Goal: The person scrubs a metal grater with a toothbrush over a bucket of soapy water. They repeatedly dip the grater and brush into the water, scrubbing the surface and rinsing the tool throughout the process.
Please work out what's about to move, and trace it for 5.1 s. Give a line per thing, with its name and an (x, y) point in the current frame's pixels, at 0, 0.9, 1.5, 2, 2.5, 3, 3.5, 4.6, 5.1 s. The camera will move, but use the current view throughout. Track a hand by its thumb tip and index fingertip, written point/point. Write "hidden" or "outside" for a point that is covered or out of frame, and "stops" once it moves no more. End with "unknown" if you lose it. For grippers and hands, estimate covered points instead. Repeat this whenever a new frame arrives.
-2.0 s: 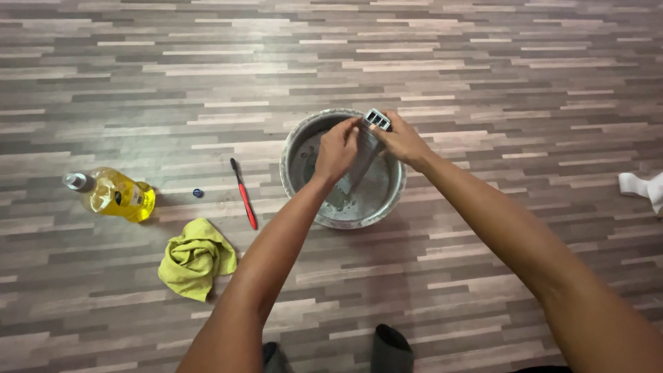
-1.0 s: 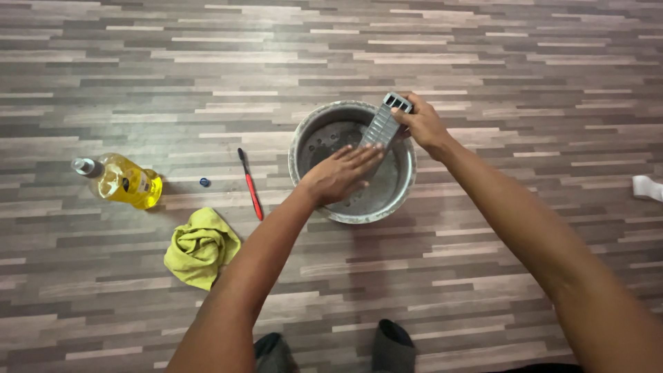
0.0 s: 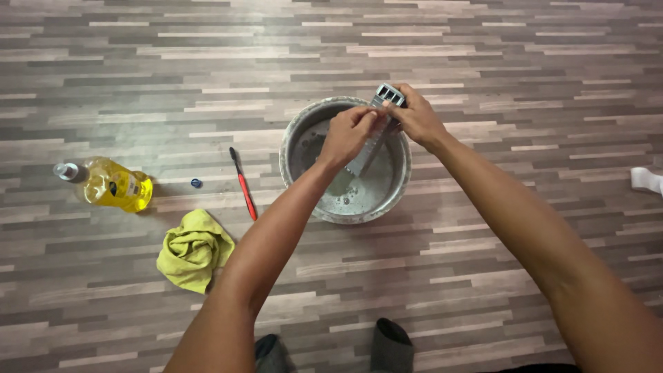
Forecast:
gray slotted grater: (373, 131) (369, 124) (366, 153) (383, 116) (380, 116) (383, 114) (378, 114) stops
left hand: (373, 113)/(382, 111) (344, 165)/(330, 124) (349, 125)/(364, 110) (332, 143)/(330, 142) (345, 139)/(348, 145) (358, 113)/(364, 105) (340, 172)/(336, 165) (360, 152)/(367, 150) (337, 172)/(329, 171)
right hand: (386, 103)/(386, 92) (394, 103)/(392, 98) (360, 129)/(359, 123) (387, 110)/(384, 96) (385, 110)/(380, 102) (386, 105)/(382, 96) (380, 108)/(379, 102) (382, 105)/(381, 95) (379, 106)/(376, 100)

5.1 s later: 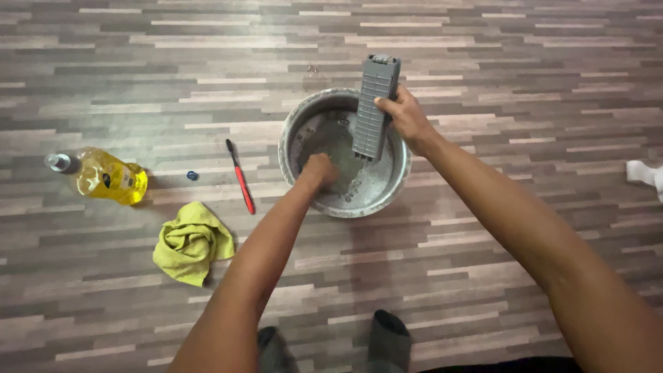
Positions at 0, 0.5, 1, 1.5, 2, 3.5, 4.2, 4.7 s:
gray slotted grater: (375, 107) (377, 111) (380, 106) (383, 97) (366, 111) (350, 121) (369, 108) (371, 114)
left hand: (335, 166)/(326, 166) (359, 74)/(368, 63) (349, 144)/(367, 119) (349, 156)/(358, 138) (377, 155)/(345, 106) (338, 117)/(339, 105) (327, 136)/(326, 148) (378, 94)/(380, 99)
right hand: (378, 99)/(374, 93) (379, 100)/(375, 91) (384, 97)/(381, 87) (388, 90)/(387, 77) (365, 98)/(370, 98) (356, 116)/(357, 107) (381, 95)/(381, 92) (383, 100)/(381, 93)

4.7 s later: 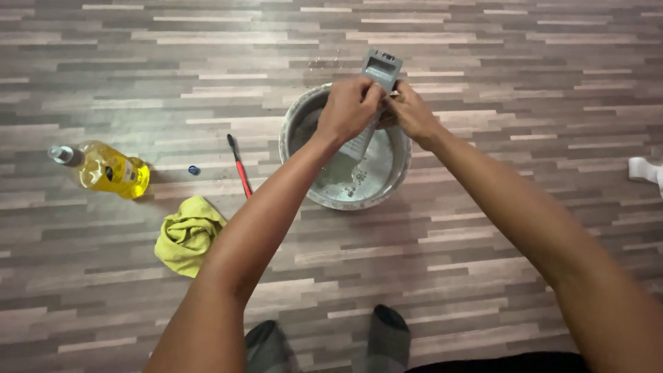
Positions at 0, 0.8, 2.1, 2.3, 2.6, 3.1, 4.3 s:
gray slotted grater: (372, 108) (351, 106) (294, 98) (252, 108) (197, 137) (198, 143) (240, 86)
red and black toothbrush: (241, 170) (241, 170) (241, 170) (241, 170) (241, 170) (241, 170) (303, 69)
left hand: (378, 85)/(380, 90) (334, 121)/(335, 115) (289, 102)/(283, 108) (245, 106)/(240, 117) (195, 136)/(192, 148) (196, 143)/(189, 153) (223, 83)/(234, 87)
right hand: (383, 93)/(381, 88) (362, 112)/(368, 88) (329, 111)/(331, 102) (315, 118)/(318, 104) (274, 134)/(275, 121) (241, 170)/(244, 159) (313, 90)/(322, 80)

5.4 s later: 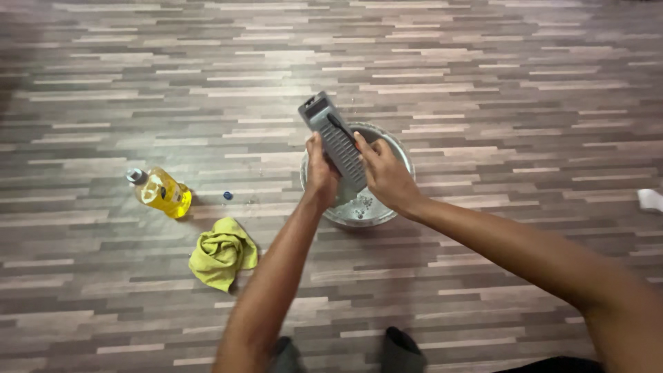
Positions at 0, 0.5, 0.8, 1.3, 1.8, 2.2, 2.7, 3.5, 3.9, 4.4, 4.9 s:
gray slotted grater: (336, 141) (338, 122) (334, 139) (332, 142) stops
red and black toothbrush: (356, 142) (364, 134) (352, 142) (343, 150) (351, 144) (346, 149) (352, 143) (352, 145) (348, 148) (355, 143) (347, 152)
left hand: (314, 134)/(330, 132) (312, 109)/(331, 103) (310, 132)/(321, 121) (312, 140)/(317, 128) (313, 143)/(316, 134) stops
right hand: (360, 162)/(355, 132) (364, 153)/(366, 122) (359, 159)/(354, 129) (356, 170)/(348, 141) (366, 166)/(356, 138) (362, 167)/(352, 141) (369, 164)/(355, 135) (369, 166)/(355, 138) (370, 167)/(351, 141) (372, 164)/(359, 137) (362, 169)/(350, 144)

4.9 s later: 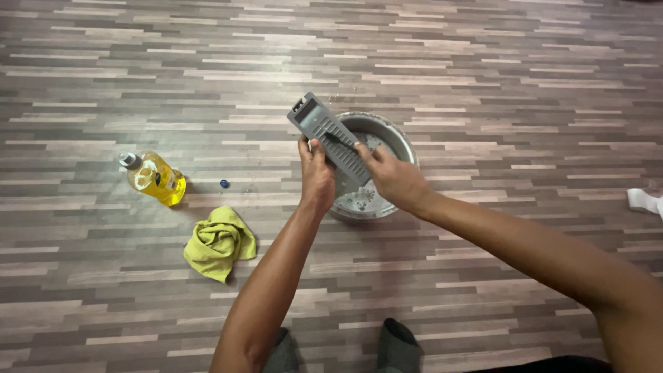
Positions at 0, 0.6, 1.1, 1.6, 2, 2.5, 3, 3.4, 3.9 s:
gray slotted grater: (331, 138) (331, 139) (333, 142) (341, 164) (342, 163) (343, 161) (338, 156) stops
red and black toothbrush: (356, 150) (359, 149) (370, 136) (378, 134) (383, 131) (388, 130) (385, 134) (386, 136) (382, 141)
left hand: (313, 140)/(312, 129) (311, 140)/(309, 129) (311, 144)/(312, 132) (330, 142)/(349, 145) (324, 144)/(357, 135) (324, 145)/(354, 133) (318, 148)/(343, 132) (355, 153)/(335, 139) (331, 143)/(327, 135)
right hand: (368, 167)/(356, 141) (373, 167)/(359, 142) (379, 156)/(371, 131) (374, 147)/(376, 136) (381, 143)/(381, 138) (390, 139)/(386, 136) (387, 143)/(383, 139) (388, 145)/(385, 141) (385, 152)/(384, 147)

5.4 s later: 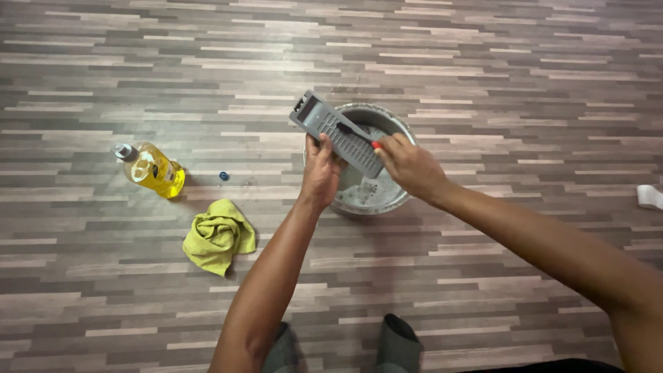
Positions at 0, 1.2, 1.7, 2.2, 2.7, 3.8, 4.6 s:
red and black toothbrush: (374, 144) (392, 124) (401, 143) (385, 136) (376, 141) (379, 134) (376, 142)
right hand: (377, 155)/(379, 147) (394, 134)/(397, 124) (403, 153)/(406, 142) (389, 149)/(386, 127) (384, 160)/(374, 138) (392, 149)/(379, 126) (394, 160)/(376, 138)

